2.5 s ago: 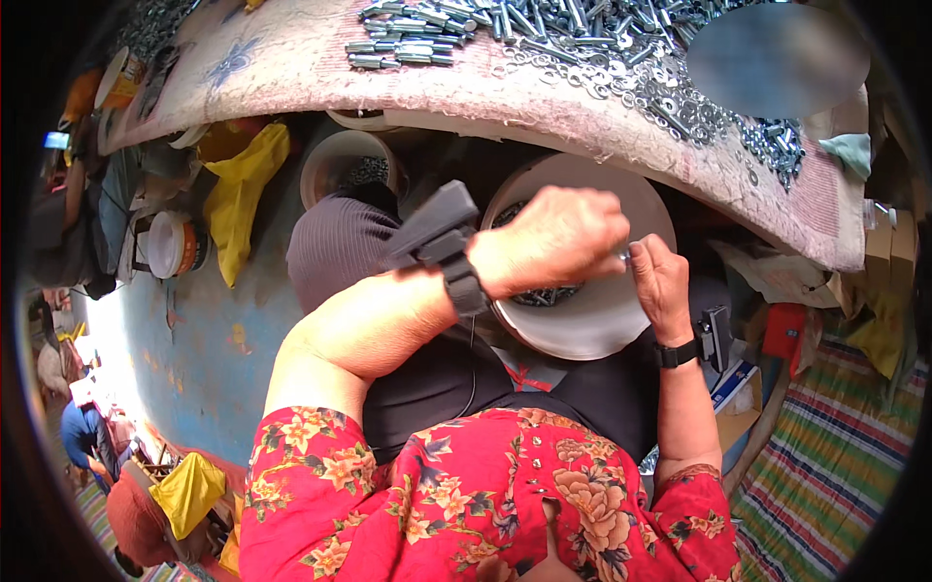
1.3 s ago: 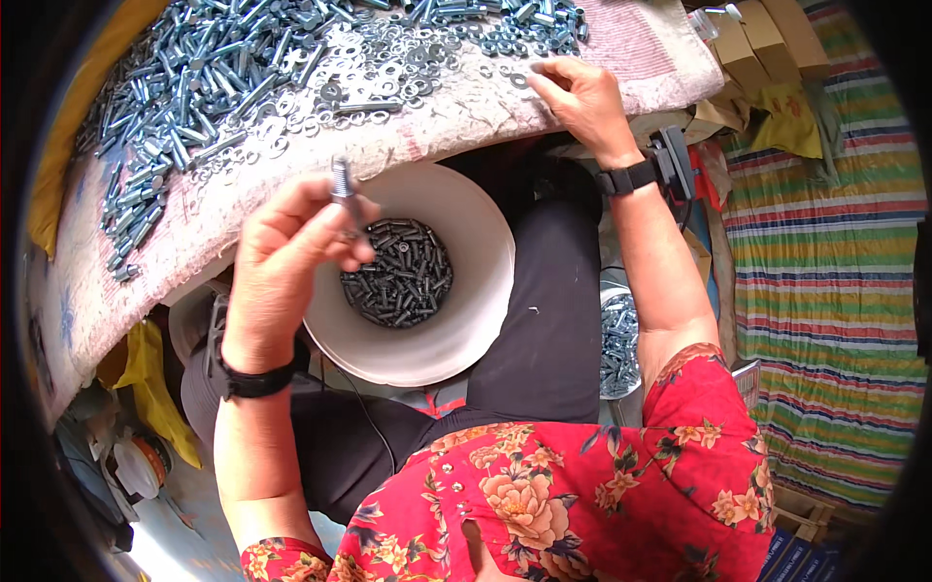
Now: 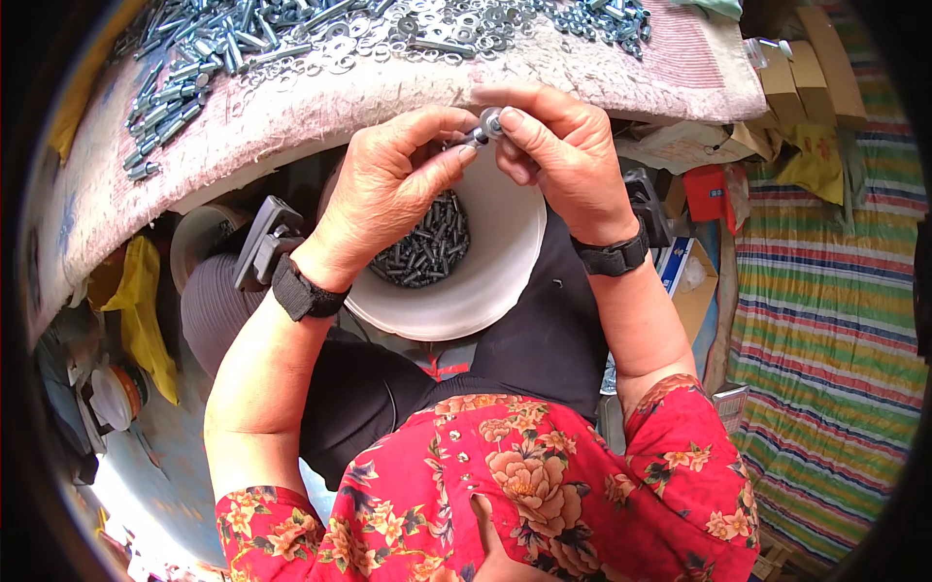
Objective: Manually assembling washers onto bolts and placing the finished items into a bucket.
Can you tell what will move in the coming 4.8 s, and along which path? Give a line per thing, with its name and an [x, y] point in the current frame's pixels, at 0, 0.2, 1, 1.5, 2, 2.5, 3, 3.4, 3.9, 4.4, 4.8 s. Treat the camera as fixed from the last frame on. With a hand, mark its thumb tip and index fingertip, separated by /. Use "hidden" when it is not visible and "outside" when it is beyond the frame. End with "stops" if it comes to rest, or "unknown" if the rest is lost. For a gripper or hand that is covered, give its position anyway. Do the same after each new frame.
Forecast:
sleeved steel bolt: [475, 137] [491, 127] [474, 129] [472, 120] [456, 131] [454, 171] [430, 106] [471, 175] hidden hidden hidden
sleeved steel bolt: hidden hidden hidden hidden hidden hidden hidden hidden hidden [149, 150] [411, 129]
flat steel washer: [492, 122] [497, 123] [474, 128] [472, 120] [459, 129] [461, 169] [433, 102] [474, 172] hidden hidden hidden
steel hex nut: hidden hidden hidden [515, 81] [474, 122] [474, 160] [442, 87] [490, 165] hidden hidden hidden
left hand: [466, 157]/[471, 132] [475, 153]/[483, 126] [465, 146]/[473, 135] [461, 137]/[471, 130] [451, 153]/[456, 142] [450, 183]/[460, 178] [415, 132]/[430, 122] [459, 191]/[465, 184] [153, 146]/[160, 110] [147, 158]/[149, 139] [396, 118]/[421, 113]
right hand: [504, 123]/[480, 102] [525, 108]/[500, 88] [555, 46]/[544, 26] [522, 98]/[510, 67] [490, 133]/[482, 106] [485, 169]/[484, 152] [382, 346]/[359, 257] [472, 180]/[473, 158] [492, 199]/[498, 195] [527, 140]/[531, 145] [598, 6]/outside

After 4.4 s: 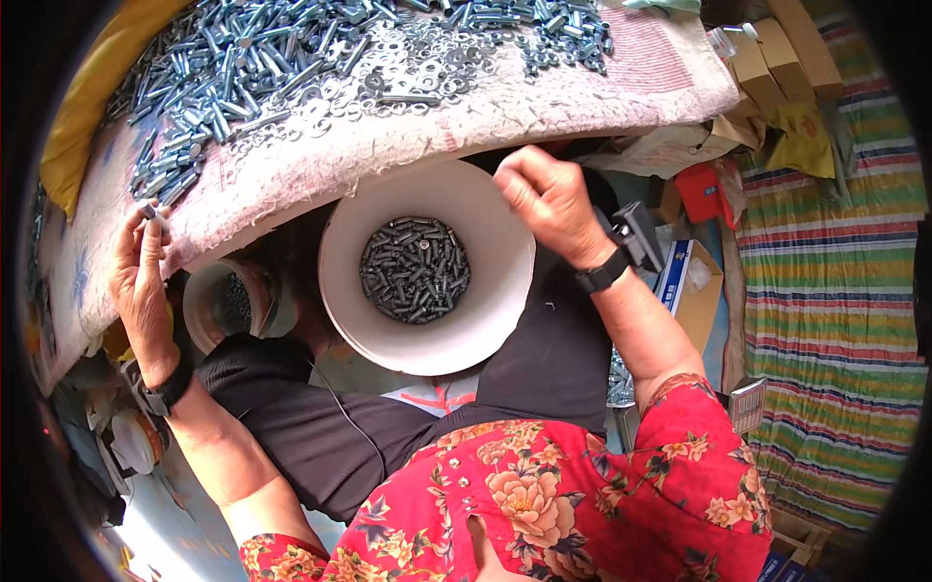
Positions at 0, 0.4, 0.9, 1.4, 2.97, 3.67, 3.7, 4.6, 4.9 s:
sleeved steel bolt: [153, 217] [385, 184] [406, 189] [411, 189] [427, 162] [419, 160] [424, 160] [410, 195] [447, 198]
flat steel washer: hidden hidden hidden hidden [430, 157] [421, 159] [425, 159] [417, 190] [450, 197]
steel hex nut: hidden hidden hidden hidden hidden [483, 88] [476, 101] [420, 187] [463, 183]
left hand: [152, 224]/[151, 207] [369, 176]/[392, 167] [395, 180]/[412, 173] [404, 179]/[423, 177] [428, 181]/[431, 153] [420, 178]/[428, 165] [421, 180]/[429, 166] [409, 207]/[408, 194] [428, 220]/[436, 197]
right hand: [498, 176]/[503, 180] [553, 28]/[543, 16] [509, 40]/[511, 36] [546, 73]/[551, 75] [485, 109]/[448, 95] [497, 94]/[491, 77] [485, 112]/[475, 92] [418, 184]/[455, 169] [483, 122]/[448, 79]

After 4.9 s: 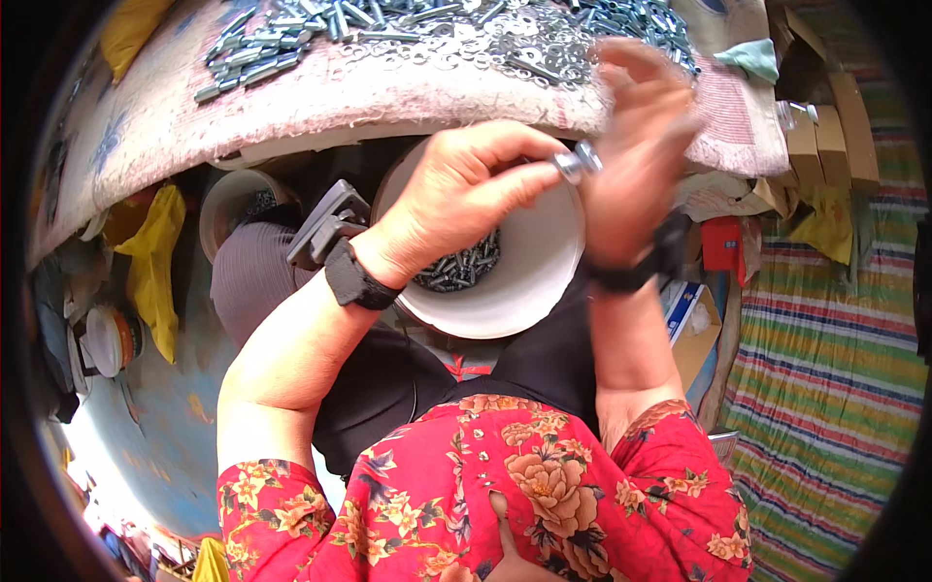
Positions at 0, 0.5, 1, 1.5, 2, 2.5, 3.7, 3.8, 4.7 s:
sleeved steel bolt: [569, 163] [528, 172] hidden hidden hidden hidden hidden hidden hidden
sleeved steel bolt: hidden hidden hidden [288, 59] [502, 124] [496, 122] [551, 151] [548, 154] [528, 145]
flat steel washer: [572, 163] [531, 171] hidden hidden hidden hidden hidden hidden hidden
steel hex nut: [588, 156] [540, 168] hidden hidden hidden hidden hidden hidden hidden
left hand: [549, 176]/[557, 160] [521, 182]/[530, 173] [303, 69]/[311, 34] [275, 72]/[275, 59] [493, 121]/[503, 116] [485, 116]/[496, 114] [548, 143]/[560, 144] [545, 144]/[557, 145] [526, 143]/[533, 144]
right hand: [652, 112]/[614, 68] [543, 173]/[540, 153] [557, 212]/[560, 198] [612, 157]/[609, 153] [668, 83]/[665, 76] [600, 58]/[595, 50] [577, 142]/[577, 113] [571, 156]/[565, 123] [614, 65]/[606, 51]

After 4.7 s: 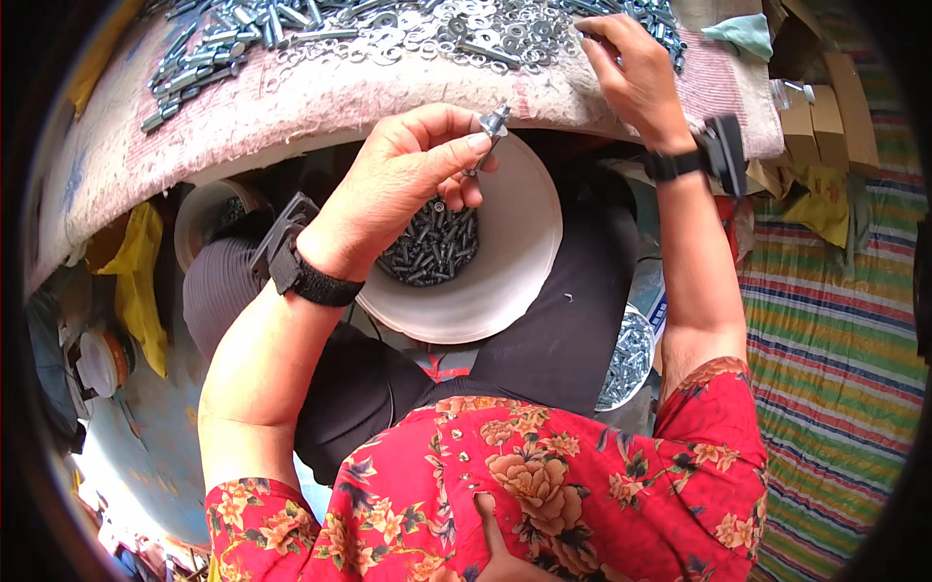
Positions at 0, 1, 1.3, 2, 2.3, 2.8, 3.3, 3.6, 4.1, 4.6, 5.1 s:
sleeved steel bolt: [486, 141] [489, 213] [522, 355] [624, 456] [605, 460] [570, 368] [524, 312] [534, 319] [527, 321] [525, 267] hidden
flat steel washer: [494, 125] [504, 203] [528, 339] [629, 454] [617, 442] [571, 355] [542, 310] [547, 319] [544, 325] [546, 276] hidden
steel hex nut: hidden [526, 190] [554, 357] [638, 451] [649, 447] [600, 361] [560, 306] [573, 327] [569, 331] [555, 274] hidden
left hand: [483, 140]/[494, 139] [487, 216]/[499, 211] [506, 358]/[515, 340] [598, 481]/[605, 455] [598, 465]/[600, 437] [562, 374]/[556, 359] [517, 331]/[521, 300] [493, 322]/[494, 292] [493, 283]/[478, 322] [511, 240]/[463, 245] [469, 42]/[475, 34]
right hand: [591, 43]/[581, 27] [532, 210]/[525, 181] [552, 367]/[553, 352] outside [660, 447]/[684, 426] [608, 372]/[610, 346] [557, 314]/[563, 292] [557, 347]/[573, 312] [542, 344]/[562, 321] [576, 257]/[542, 297] [530, 236]/[535, 234]

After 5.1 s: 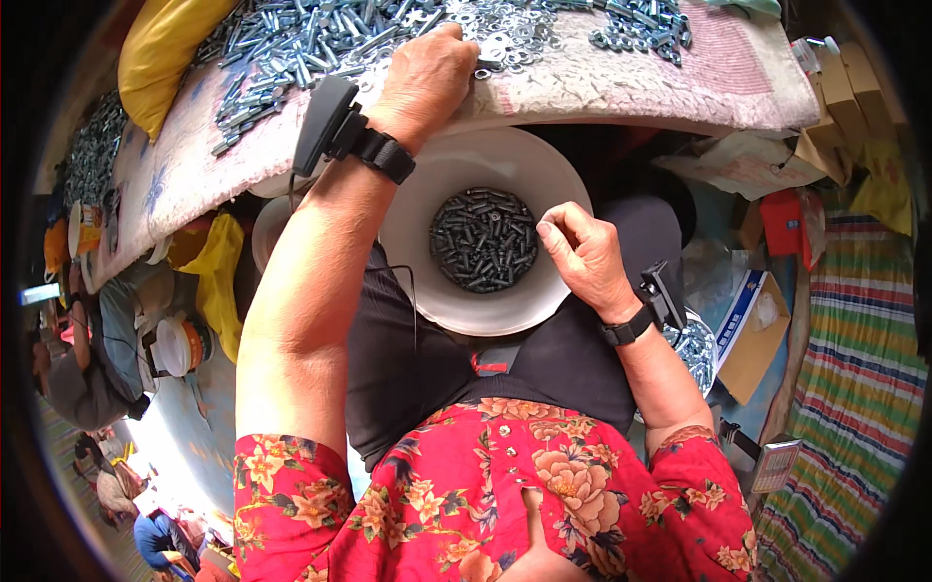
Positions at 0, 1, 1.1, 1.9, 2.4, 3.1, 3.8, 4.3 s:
long steel bolt: [479, 73] [445, 184] [446, 183] [454, 192] [456, 184] [379, 174] [395, 160] [467, 177]
steel expansion sleeve: hidden hidden hidden [571, 6] [478, 129] [388, 169] [402, 159] [472, 178]
flat steel washer: hidden hidden hidden hidden hidden hidden [398, 125] [468, 158]
left hand: [461, 60]/[467, 52] [446, 201]/[456, 194] [446, 201]/[456, 194] [454, 210]/[463, 201] [454, 202]/[464, 189] [394, 191]/[390, 161] [396, 174]/[412, 152] [466, 186]/[481, 167]
right hand: [541, 227]/[548, 225] outside outside [566, 8]/outside [499, 125]/[485, 114] [386, 130]/[411, 128] [411, 123]/[400, 117] [482, 164]/[471, 151]

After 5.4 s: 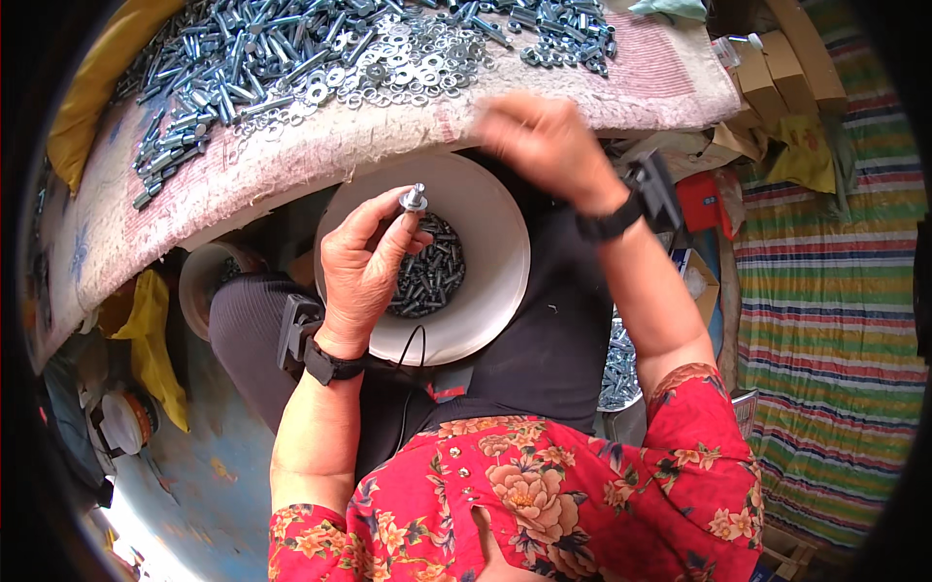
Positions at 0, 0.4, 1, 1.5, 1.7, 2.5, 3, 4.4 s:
long steel bolt: [412, 205] [425, 207] [423, 214] [434, 232] [445, 243] [492, 286] [484, 291] [446, 240]
steel expansion sleeve: [411, 210] [421, 213] hidden hidden hidden hidden hidden [445, 248]
flat steel washer: [414, 202] [425, 206] [422, 213] [434, 230] [445, 241] [495, 284] [488, 288] [447, 235]
steel hex nut: hidden hidden [434, 198] [451, 224] [462, 240] [512, 281] [496, 287] [452, 218]
left hand: [413, 218]/[412, 192] [425, 222]/[427, 198] [421, 229]/[423, 212] [431, 247]/[433, 231] [441, 263]/[447, 249] [488, 302]/[488, 286] [485, 306]/[485, 287] [443, 259]/[443, 239]
right hand: [482, 136]/[478, 118] [535, 51]/[544, 57] [444, 214]/[441, 199] [464, 229]/[449, 211] [476, 244]/[455, 227] [509, 288]/[518, 274] [487, 280]/[524, 272] [529, 312]/[507, 261]

